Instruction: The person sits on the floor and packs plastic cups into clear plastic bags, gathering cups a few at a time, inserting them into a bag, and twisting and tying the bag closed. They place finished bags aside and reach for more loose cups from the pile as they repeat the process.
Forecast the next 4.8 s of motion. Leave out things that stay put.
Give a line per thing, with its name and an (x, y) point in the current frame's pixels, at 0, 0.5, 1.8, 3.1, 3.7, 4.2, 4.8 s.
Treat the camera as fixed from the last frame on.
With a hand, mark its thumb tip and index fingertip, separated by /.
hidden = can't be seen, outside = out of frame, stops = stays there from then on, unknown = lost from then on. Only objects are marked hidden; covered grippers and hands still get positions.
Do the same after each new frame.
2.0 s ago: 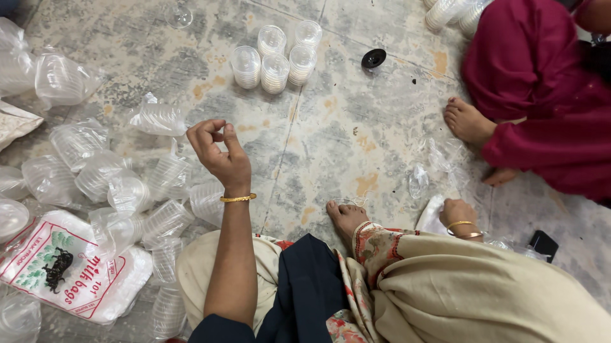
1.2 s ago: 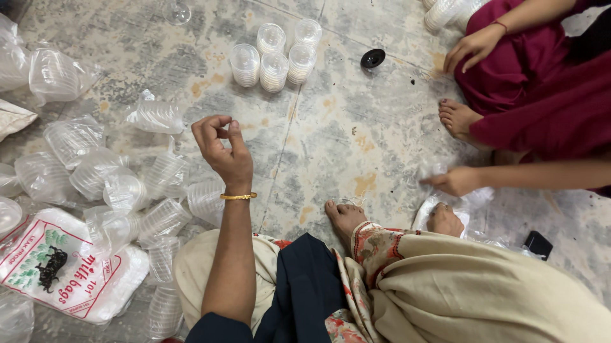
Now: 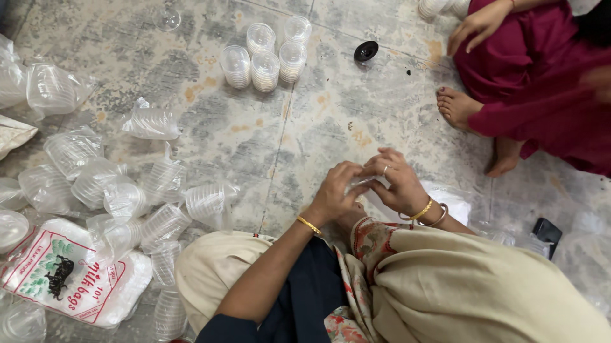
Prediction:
clear plastic bag: (370, 191) (366, 185) (363, 184) (359, 185) (385, 177) (404, 177) (377, 188)
stack of clear plastic cups: (292, 60) (292, 60) (292, 60) (292, 60) (292, 60) (331, 64) (337, 162)
left hand: (365, 188)/(363, 172) (352, 173)/(354, 170) (348, 170)/(346, 164) (338, 167)/(337, 169) (312, 131)/(309, 132) (326, 75)/(326, 49) (339, 172)/(340, 148)
right hand: (367, 183)/(367, 176) (368, 175)/(374, 168) (369, 163)/(367, 160) (373, 163)/(371, 160) (395, 158)/(397, 153) (405, 164)/(406, 156) (381, 174)/(380, 170)

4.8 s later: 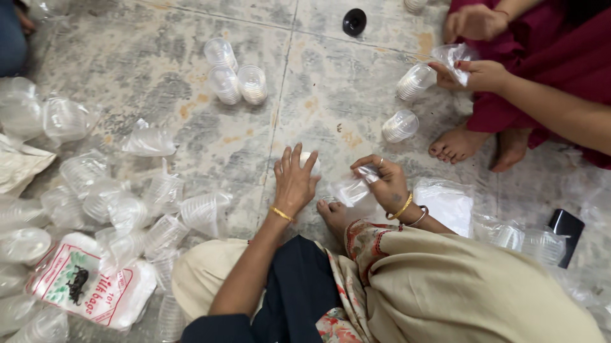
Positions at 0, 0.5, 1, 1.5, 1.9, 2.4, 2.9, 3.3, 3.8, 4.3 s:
clear plastic bag: (353, 188) (342, 194) (338, 195) (337, 193) (335, 197) (335, 202) (329, 205) (330, 205) (327, 199) (320, 181)
left hand: (316, 173)/(315, 150) (335, 177)/(332, 174) (331, 177)/(325, 181) (325, 176)/(322, 177) (331, 183)/(325, 182) (335, 185)/(330, 183) (320, 172)/(320, 174) (328, 186)/(326, 188) (317, 178)/(317, 177) (299, 163)/(295, 155)
right hand: (357, 173)/(355, 168) (343, 177)/(349, 170) (338, 173)/(338, 176) (337, 176)/(341, 168) (339, 170)/(345, 182) (342, 169)/(342, 181) (334, 180)/(335, 181) (339, 176)/(340, 182) (336, 173)/(344, 189) (333, 159)/(341, 158)

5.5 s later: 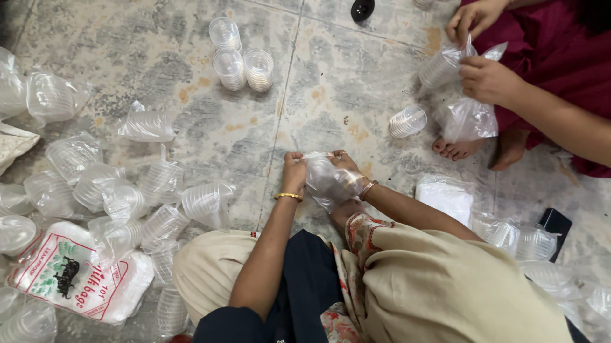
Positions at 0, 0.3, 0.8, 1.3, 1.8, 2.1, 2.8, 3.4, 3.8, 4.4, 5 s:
clear plastic bag: (328, 179) (332, 171) (329, 172) (330, 172) (333, 181) (336, 183) (341, 185) (344, 176) (336, 161) (335, 150) (345, 171)
stack of clear plastic cups: (318, 167) (320, 170) (322, 169) (321, 168) (326, 172) (330, 175) (332, 173) (335, 175) (331, 166) (332, 162) (341, 172)
left hand: (304, 156)/(301, 153) (306, 157)/(305, 155) (307, 155)/(306, 150) (304, 157)/(305, 151) (313, 159)/(317, 154) (324, 157)/(322, 160) (318, 155)/(319, 164) (327, 158)/(314, 159) (333, 156)/(318, 150) (334, 148)/(317, 145) (337, 169)/(332, 156)
right hand: (322, 148)/(324, 151) (322, 145)/(314, 151) (322, 146)/(319, 149) (325, 144)/(321, 148) (335, 153)/(329, 151) (338, 158)/(335, 155) (343, 157)/(341, 155) (344, 153)/(336, 155) (344, 156)/(342, 152) (345, 148)/(341, 144) (342, 158)/(342, 147)

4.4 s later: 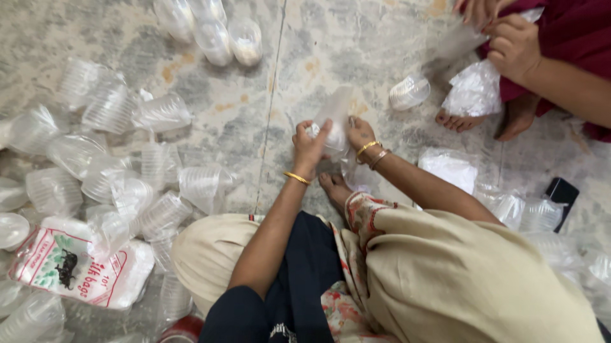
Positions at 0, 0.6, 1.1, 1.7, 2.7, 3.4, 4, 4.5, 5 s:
clear plastic bag: (333, 126) (344, 147) (343, 160) (325, 158) (325, 152) (330, 142) (363, 114) (362, 150) (338, 155)
stack of clear plastic cups: (329, 139) (338, 150) (338, 159) (326, 163) (325, 159) (330, 153) (358, 118) (360, 155) (338, 155)
left hand: (331, 124)/(313, 121) (335, 146)/(330, 132) (333, 170)/(329, 152) (315, 164)/(318, 147) (327, 158)/(321, 137) (323, 147)/(312, 144) (331, 129)/(336, 128) (326, 142)/(324, 141) (318, 141)/(317, 141)
right hand: (344, 123)/(339, 118) (341, 133)/(341, 121) (342, 147)/(339, 141) (337, 149)/(332, 136) (338, 143)/(338, 142) (344, 132)/(345, 128) (368, 118)/(363, 116) (387, 131)/(382, 126) (347, 140)/(343, 139)

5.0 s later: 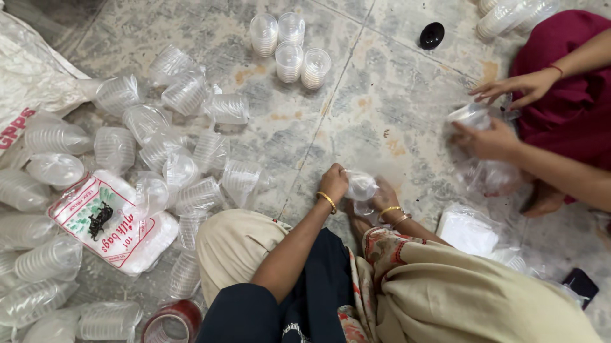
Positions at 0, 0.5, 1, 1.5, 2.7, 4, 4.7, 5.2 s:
clear plastic bag: (361, 188) (371, 195) (376, 210) (367, 190) (380, 209) (389, 202) (386, 197) (386, 187)
stack of clear plastic cups: (361, 188) (368, 195) (375, 215) (365, 193) (381, 216) (391, 208) (387, 203) (385, 195)
left hand: (344, 170)/(343, 170) (357, 173)/(359, 177) (370, 199)/(365, 197) (355, 178)/(353, 174) (367, 186)/(372, 174) (376, 183)/(379, 179) (377, 185)/(381, 179) (366, 192)/(376, 182)
right hand: (373, 175)/(369, 174) (376, 176)/(372, 180) (385, 186)/(386, 184) (383, 184)/(378, 170) (380, 181)/(374, 184) (389, 179)/(385, 168) (388, 180)/(390, 177) (398, 169)/(399, 170)

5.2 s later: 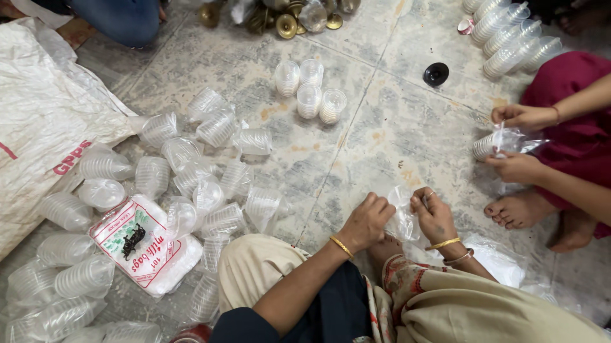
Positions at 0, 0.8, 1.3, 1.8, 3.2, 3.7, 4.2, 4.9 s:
clear plastic bag: (402, 217) (395, 239) (408, 229) (398, 238) (402, 235) (394, 241) (396, 222) (399, 244)
stack of clear plastic cups: (402, 225) (395, 245) (408, 234) (398, 242) (403, 242) (394, 247) (394, 231) (399, 248)
left hand: (382, 221)/(392, 212) (390, 212)/(392, 210) (392, 218)/(398, 215) (389, 220)/(395, 214) (389, 222)/(395, 206) (384, 212)/(384, 209) (383, 213)/(385, 209) (387, 226)/(396, 220)
right hand: (414, 199)/(414, 201) (396, 219)/(401, 210) (408, 212)/(413, 200) (401, 219)/(401, 213) (400, 218)/(405, 211) (392, 224)/(395, 211) (405, 214)/(406, 213) (397, 223)/(397, 223)

